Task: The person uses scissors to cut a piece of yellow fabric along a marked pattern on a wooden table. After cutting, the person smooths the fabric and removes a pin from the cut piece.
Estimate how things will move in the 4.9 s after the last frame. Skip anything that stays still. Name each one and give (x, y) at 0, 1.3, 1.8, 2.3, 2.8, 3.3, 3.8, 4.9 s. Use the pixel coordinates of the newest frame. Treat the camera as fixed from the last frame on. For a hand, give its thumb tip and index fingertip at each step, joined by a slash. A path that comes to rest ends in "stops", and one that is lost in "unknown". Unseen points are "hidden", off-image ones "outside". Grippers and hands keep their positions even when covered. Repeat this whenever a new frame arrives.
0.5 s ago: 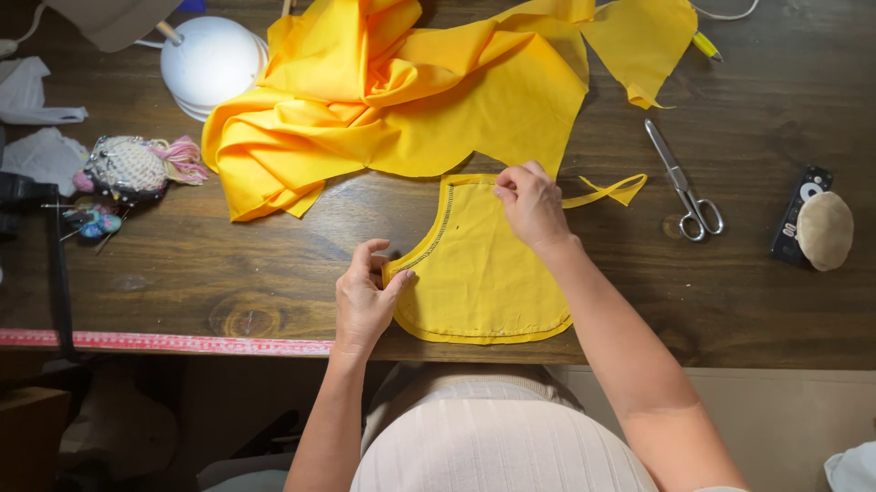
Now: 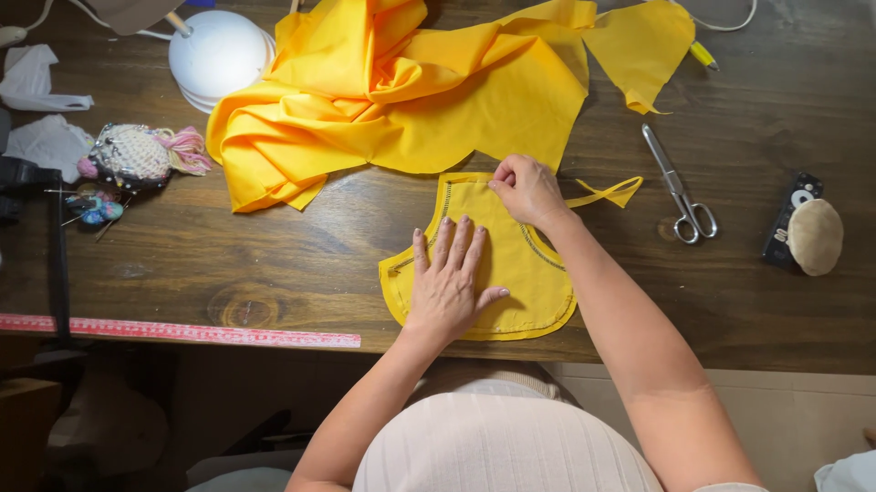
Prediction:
thin metal sewing pin: (491, 182) (867, 241) (810, 199) (608, 259) (480, 278) hidden hidden hidden
left hand: (513, 289)/(481, 228) (501, 337)/(509, 323) (495, 326)/(501, 326) (486, 327)/(498, 322) (480, 298)/(484, 294) (91, 160)/(21, 124) (128, 155)/(115, 140) (385, 288)/(378, 273)
right hand: (494, 186)/(496, 183) outside (817, 210)/(830, 200) (612, 243)/(626, 229) (488, 265)/(494, 255) (420, 229)/(430, 220) (132, 138)/(134, 136) (391, 304)/(404, 293)

